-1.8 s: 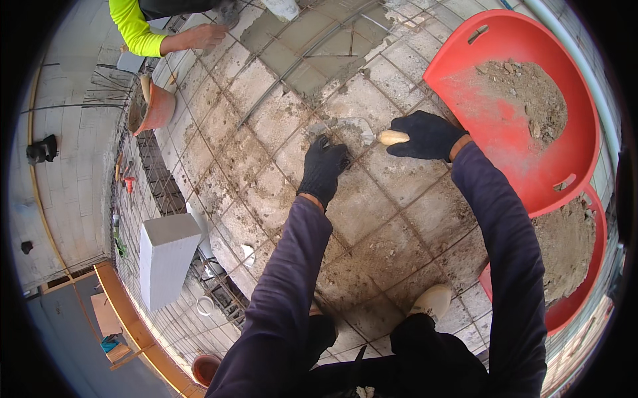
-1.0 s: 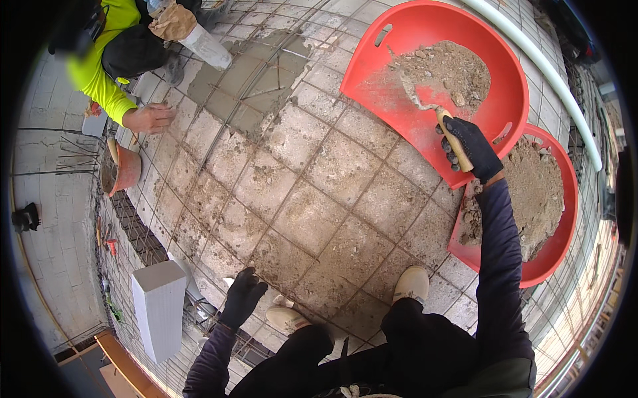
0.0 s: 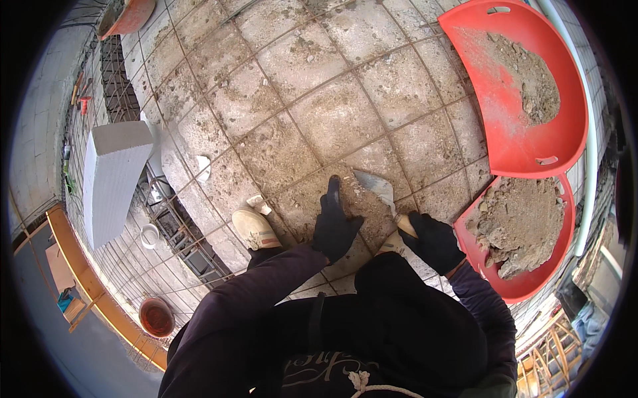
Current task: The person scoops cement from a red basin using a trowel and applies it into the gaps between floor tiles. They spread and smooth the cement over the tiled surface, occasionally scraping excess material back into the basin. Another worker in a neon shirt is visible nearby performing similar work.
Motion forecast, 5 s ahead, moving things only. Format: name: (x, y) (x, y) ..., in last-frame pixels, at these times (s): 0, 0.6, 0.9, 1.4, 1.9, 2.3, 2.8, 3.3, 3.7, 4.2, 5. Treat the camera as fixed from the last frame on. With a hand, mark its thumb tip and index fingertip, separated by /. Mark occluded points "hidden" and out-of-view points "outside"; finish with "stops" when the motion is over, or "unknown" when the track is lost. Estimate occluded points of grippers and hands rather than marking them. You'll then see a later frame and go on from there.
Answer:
steel trowel with wooden handle: (387, 198) (388, 204) (481, 184) (408, 200) (380, 194) (373, 200) (506, 175) (350, 249) (336, 227) (329, 210) (331, 229)
left hand: (360, 218)/(332, 181) (345, 223)/(333, 175) (297, 219)/(284, 184) (334, 239)/(326, 214) (349, 227)/(339, 204) (362, 211)/(350, 193) (261, 233)/(256, 208) (285, 191)/(283, 165) (300, 184)/(306, 155) (304, 186)/(310, 166) (265, 191)/(262, 159)
right hand: (401, 234)/(409, 219) (402, 246)/(410, 232) (483, 217)/(481, 215) (423, 239)/(434, 226) (397, 228)/(408, 216) (388, 239)/(398, 225) (511, 208)/(508, 211) (378, 270)/(381, 253) (354, 254)/(362, 242) (333, 237)/(345, 227) (353, 262)/(356, 238)

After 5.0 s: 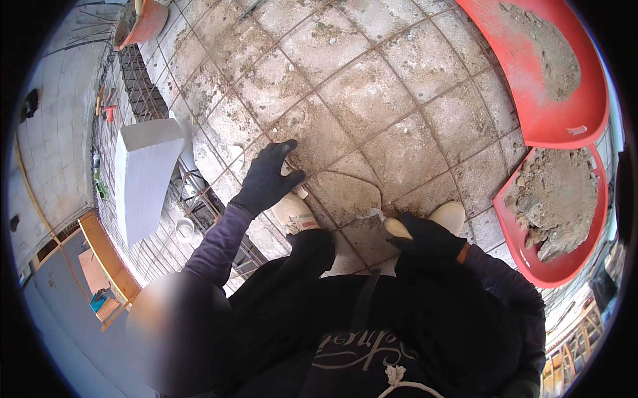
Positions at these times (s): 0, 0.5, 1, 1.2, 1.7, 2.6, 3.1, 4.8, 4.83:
steel trowel with wooden handle: (369, 211) (520, 116) (418, 102) (412, 90) (378, 107) (406, 99) (428, 87) (323, 157) (323, 157)
left hand: (300, 175)/(295, 143) (295, 169)/(288, 138) (338, 161)/(328, 138) (352, 147)/(340, 127) (361, 140)/(345, 123) (315, 226)/(303, 209) (331, 245)/(326, 243) (317, 169)/(287, 141) (313, 170)/(281, 143)
right hand: (393, 244)/(394, 220) (536, 158)/(524, 156) (445, 140)/(453, 121) (439, 117)/(446, 97) (407, 130)/(412, 111) (437, 131)/(441, 116) (464, 119)/(466, 116) (346, 184)/(355, 167) (348, 183)/(357, 166)

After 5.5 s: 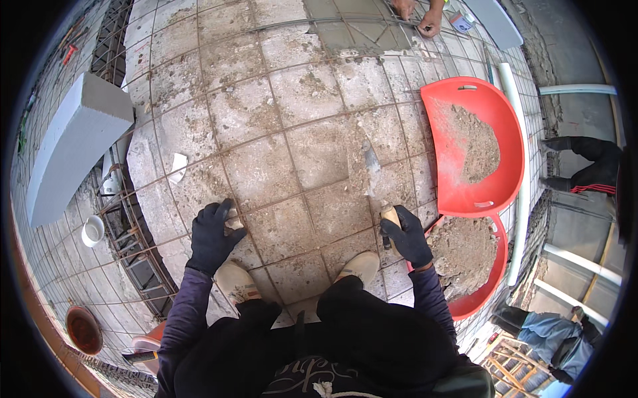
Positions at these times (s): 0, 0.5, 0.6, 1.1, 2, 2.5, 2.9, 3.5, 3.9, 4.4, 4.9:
steel trowel with wooden handle: (374, 186) (353, 181) (322, 184) (254, 173) (291, 184) (437, 180) (410, 208) (375, 228) (348, 224) (342, 230) (430, 221)
curved white plastic fragment: (177, 168) (177, 168) (177, 168) (177, 168) (187, 160) (188, 123) (463, 145) (487, 176) stops
left hand: (243, 233)/(227, 201) (228, 206)/(206, 183) (230, 203)/(204, 179) (231, 181)/(212, 165) (182, 160)/(186, 149) (182, 120)/(178, 117) (472, 161)/(449, 128) (263, 256)/(254, 231) (309, 248)/(308, 222) (317, 244)/(317, 227) (278, 247)/(285, 217)
right hand: (385, 222)/(388, 217) (379, 216)/(387, 212) (348, 213)/(359, 203) (273, 196)/(285, 182) (313, 213)/(322, 201) (437, 204)/(427, 209) (414, 229)/(405, 233) (390, 257)/(400, 245) (361, 254)/(371, 243) (356, 260)/(365, 248) (433, 244)/(429, 244)

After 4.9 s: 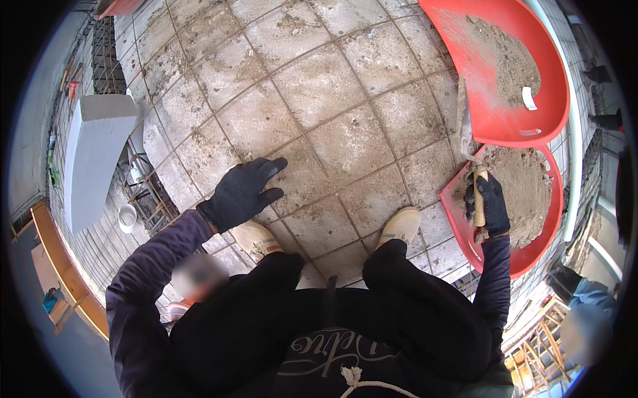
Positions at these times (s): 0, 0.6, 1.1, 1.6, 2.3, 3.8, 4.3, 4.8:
steel trowel with wooden handle: (467, 152) (430, 239) (405, 246) (391, 199) (391, 225) (383, 228) (476, 158) (349, 183)
left hand: (284, 195)/(287, 162) (351, 208)/(366, 172) (347, 203)/(365, 168) (340, 203)/(356, 174) (348, 211)/(356, 180) (357, 214)/(352, 191) (331, 194)/(322, 170) (307, 153)/(298, 130)
right hand: (472, 181)/(468, 182) (433, 269)/(442, 271) (402, 274)/(412, 277) (384, 230)/(397, 227) (395, 256)/(402, 251) (389, 256)/(396, 252) (480, 192)/(482, 196) (362, 208)/(364, 210)

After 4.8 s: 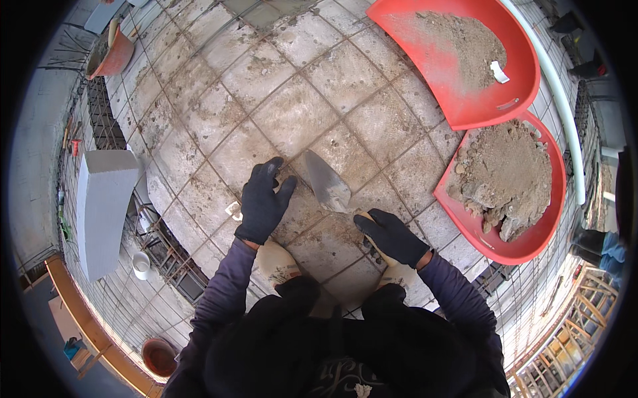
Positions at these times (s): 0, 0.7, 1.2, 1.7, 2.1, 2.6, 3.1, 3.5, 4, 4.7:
steel trowel with wooden handle: (340, 202) (345, 188) (359, 177) (347, 199) (477, 117) (418, 123) (397, 142) (389, 147) (451, 128) (364, 155)
left hand: (295, 180)/(282, 161) (360, 150)/(360, 140) (364, 150)/(365, 143) (284, 148)/(279, 129) (306, 202)/(299, 182) (373, 177)/(370, 154) (385, 170)/(369, 153) (387, 163)/(370, 154) (382, 121)/(362, 95) (338, 213)/(322, 191)
right hand: (357, 223)/(361, 226) (347, 212)/(356, 216) (355, 201)/(367, 203) (347, 232)/(360, 229) (483, 146)/(476, 152) (427, 152)/(440, 147) (412, 173)/(420, 160) (408, 172)/(414, 162) (473, 152)/(474, 155) (385, 181)/(394, 165)

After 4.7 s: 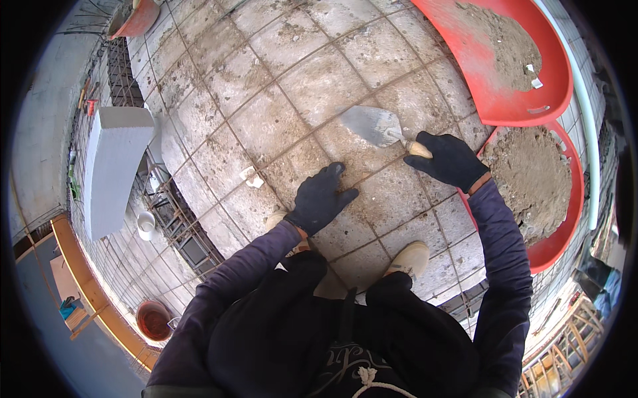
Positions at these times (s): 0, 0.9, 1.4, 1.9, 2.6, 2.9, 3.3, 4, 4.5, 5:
steel trowel with wooden handle: (391, 134) (366, 164) (372, 167) (468, 173) (388, 222) (471, 203) (379, 268) (360, 235) (375, 240) (500, 139)
left hand: (356, 191)/(343, 166) (348, 161)/(337, 147) (345, 170)/(332, 155) (317, 212)/(306, 189) (351, 204)/(345, 188) (314, 209)/(306, 188) (320, 221)/(328, 196) (325, 206)/(346, 186) (330, 211)/(343, 193) (300, 203)/(292, 179)
right hand: (409, 164)/(420, 149) (382, 189)/(390, 174) (389, 194)/(398, 189) (476, 209)/(482, 210) (397, 254)/(408, 247) (469, 236)/(470, 239) (399, 291)/(400, 281) (362, 265)/(373, 261) (378, 276)/(386, 261) (500, 170)/(494, 178)

